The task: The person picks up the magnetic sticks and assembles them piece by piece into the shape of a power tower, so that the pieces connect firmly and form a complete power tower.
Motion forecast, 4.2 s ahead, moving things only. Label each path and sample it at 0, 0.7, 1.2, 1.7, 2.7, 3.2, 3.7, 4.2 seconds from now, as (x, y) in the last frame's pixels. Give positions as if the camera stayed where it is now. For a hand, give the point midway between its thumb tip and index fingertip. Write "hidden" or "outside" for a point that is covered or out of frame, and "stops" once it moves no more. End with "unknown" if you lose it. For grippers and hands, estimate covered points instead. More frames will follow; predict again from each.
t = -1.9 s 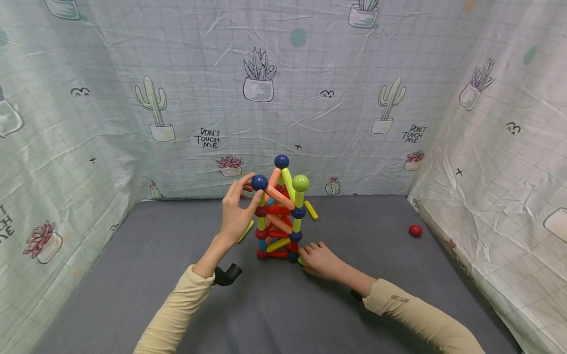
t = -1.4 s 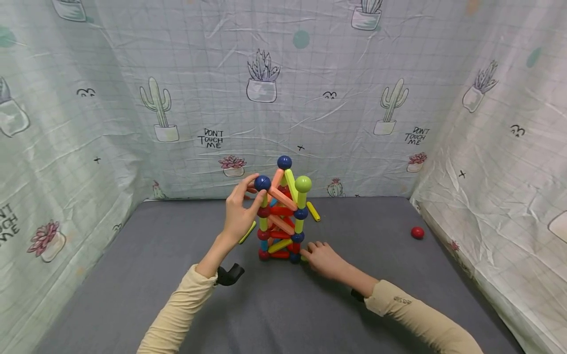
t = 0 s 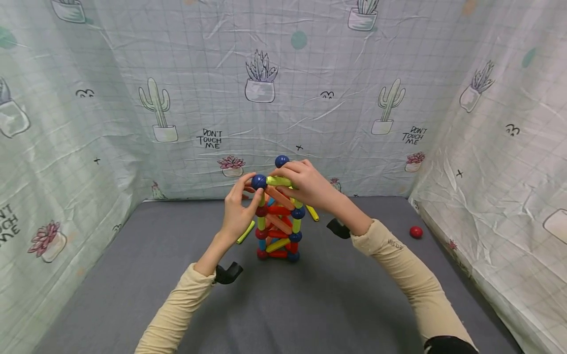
short lime-green magnetic stick: (279, 181) (280, 185) (281, 184) (272, 180) (268, 170) stops
left hand: (257, 183) (257, 186) (256, 211) (258, 197) (261, 216) (265, 233) (262, 233) (258, 234)
right hand: (273, 186) (280, 187) (303, 206) (294, 219) (317, 204) (312, 201) (301, 203) (297, 205)

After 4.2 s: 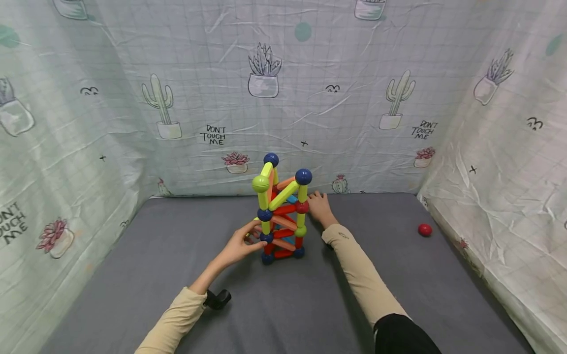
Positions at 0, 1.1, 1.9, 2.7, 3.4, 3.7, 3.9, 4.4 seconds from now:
magnetic stick-and-ball tower: (283, 214) (283, 214) (283, 214) (281, 215) (272, 215) stops
short lime-green magnetic stick: hidden (284, 173) (279, 179) (280, 179) (256, 172) stops
left hand: (263, 233) (256, 184) (264, 182) (257, 210) (251, 188) (250, 189) (244, 188) (235, 180)
right hand: (303, 203) (286, 174) (281, 181) (300, 207) (267, 230) (262, 232) (278, 228) (305, 202)

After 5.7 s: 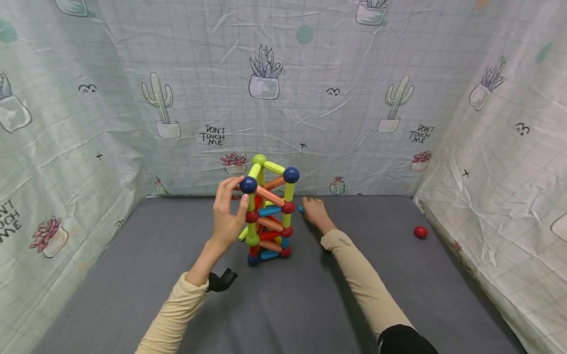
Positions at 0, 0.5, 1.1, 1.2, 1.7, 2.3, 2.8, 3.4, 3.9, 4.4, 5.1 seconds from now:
magnetic stick-and-ball tower: (269, 215) (269, 215) (269, 215) (269, 215) (269, 215) (269, 214) (281, 213) (297, 212) stops
short lime-green magnetic stick: (275, 167) (275, 167) (275, 167) (275, 167) (275, 167) (273, 167) (289, 167) (308, 165) stops
short lime-green magnetic stick: (254, 171) (254, 171) (254, 171) (254, 171) (254, 171) (254, 170) (271, 168) (289, 166) stops
short blue magnetic stick: (301, 208) (302, 161) (274, 175) (275, 175) (268, 180) (270, 179) (282, 178) (301, 177) stops
long lime-green magnetic stick: (244, 233) (244, 233) (244, 233) (244, 233) (244, 233) (244, 233) (244, 233) (244, 233) (250, 227) (259, 189) (298, 133)
left hand: (244, 187) (246, 186) (248, 184) (248, 184) (249, 186) (248, 208) (262, 210) (262, 209) (249, 229) (258, 189) (296, 133)
right hand: (304, 208) (298, 166) (273, 178) (272, 179) (267, 182) (285, 191) (296, 206) (319, 198) (327, 187) stops

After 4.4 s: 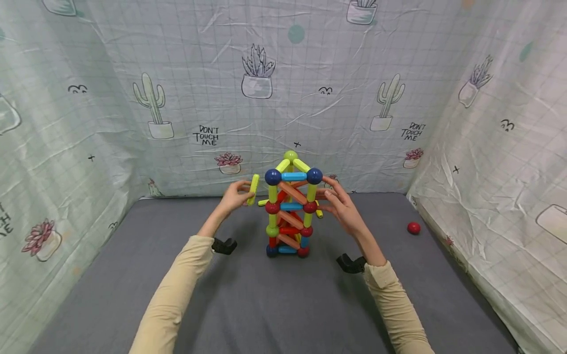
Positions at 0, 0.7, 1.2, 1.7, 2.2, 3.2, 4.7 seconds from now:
long lime-green magnetic stick: (252, 189) (291, 133) stops
long yellow magnetic stick: (318, 209) (318, 209) (318, 209) (318, 209) (319, 210) (326, 191) (317, 153)
left hand: (253, 189) (289, 133) (285, 136) (270, 164) (274, 179) (273, 177) (271, 184)
right hand: (321, 185) (320, 185) (321, 184) (322, 195) (316, 205) (325, 194) (320, 168)

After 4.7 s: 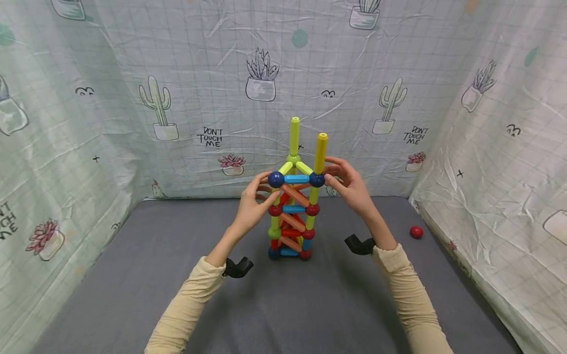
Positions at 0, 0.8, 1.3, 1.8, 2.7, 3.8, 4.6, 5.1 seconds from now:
magnetic stick-and-ball tower: (293, 213) (305, 212) stops
short lime-green magnetic stick: (304, 168) (318, 169) stops
short lime-green magnetic stick: (285, 168) (299, 167) stops
short blue magnetic stick: (297, 179) (310, 178) stops
long lime-green magnetic stick: (294, 137) (310, 137) stops
long yellow magnetic stick: (320, 154) (333, 155) stops
long lime-green magnetic stick: (270, 203) (270, 203) (270, 203) (274, 203) (252, 222) (290, 153) stops
left hand: (274, 185) (285, 206) (261, 206) (269, 210) (248, 224) (291, 155) (290, 160) (290, 161)
right hand: (323, 169) (320, 206) (323, 207) (323, 207) (322, 208) (323, 209) (388, 211) (407, 226)

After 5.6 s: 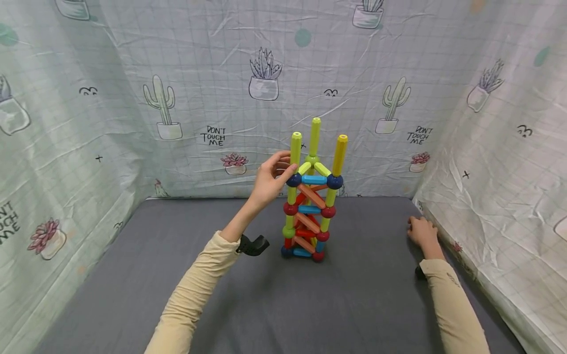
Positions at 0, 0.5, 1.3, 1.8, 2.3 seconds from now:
red magnetic ball: hidden (387, 142) (317, 109) (313, 121) hidden
right hand: (408, 226) (380, 142) (313, 107) (314, 115) unknown

